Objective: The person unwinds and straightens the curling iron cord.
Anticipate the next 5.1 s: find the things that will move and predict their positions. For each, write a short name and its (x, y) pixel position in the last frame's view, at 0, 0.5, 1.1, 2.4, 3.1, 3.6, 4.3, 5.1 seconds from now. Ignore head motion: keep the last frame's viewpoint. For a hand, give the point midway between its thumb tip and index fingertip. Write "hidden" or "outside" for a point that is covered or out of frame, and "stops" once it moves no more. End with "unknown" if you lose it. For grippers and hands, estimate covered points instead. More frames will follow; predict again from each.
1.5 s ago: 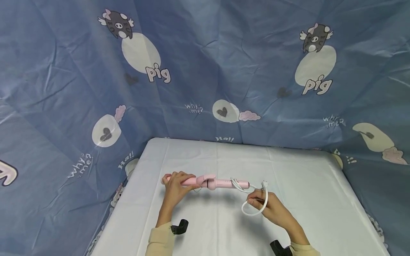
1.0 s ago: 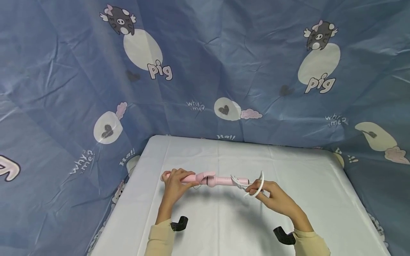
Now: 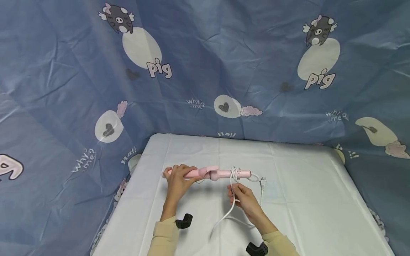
pink curling iron: (208, 174) (211, 175) (208, 176) (210, 183) (210, 180) (210, 177) stops
white curling iron cord: (240, 199) (247, 207) (255, 207) (257, 196) (254, 197) (253, 197) (250, 203) (251, 205)
right hand: (226, 187) (229, 189) (234, 187) (241, 176) unknown

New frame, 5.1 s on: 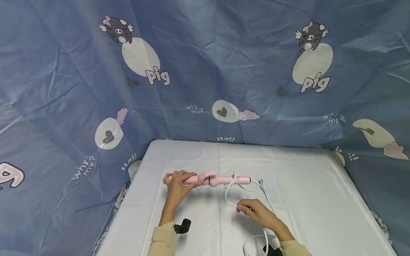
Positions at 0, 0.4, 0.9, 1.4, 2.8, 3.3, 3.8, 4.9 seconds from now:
white curling iron cord: (250, 209) (250, 209) (252, 207) (253, 206) (257, 202) stops
right hand: (234, 210) (235, 209) (237, 204) (240, 199) (244, 187) (244, 184) (245, 182) (244, 186)

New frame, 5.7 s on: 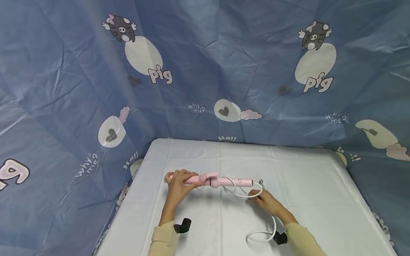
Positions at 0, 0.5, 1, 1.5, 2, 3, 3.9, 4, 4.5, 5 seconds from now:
pink curling iron: (209, 181) (209, 178) (208, 178) (209, 178) (210, 181) (209, 183) (209, 182) (210, 180) (211, 175) (217, 178)
white curling iron cord: (256, 203) (255, 205) (252, 206) (253, 207) (257, 206) (258, 195) (260, 197) (260, 197) (254, 203) (258, 208)
left hand: (196, 181) (196, 179) (196, 178) (196, 178) (197, 181) (196, 182) (195, 181) (196, 180) (198, 176) (205, 177)
right hand: (245, 198) (243, 207) (240, 216) (241, 220) (244, 210) (249, 177) (253, 178) (254, 180) (250, 203) (251, 210)

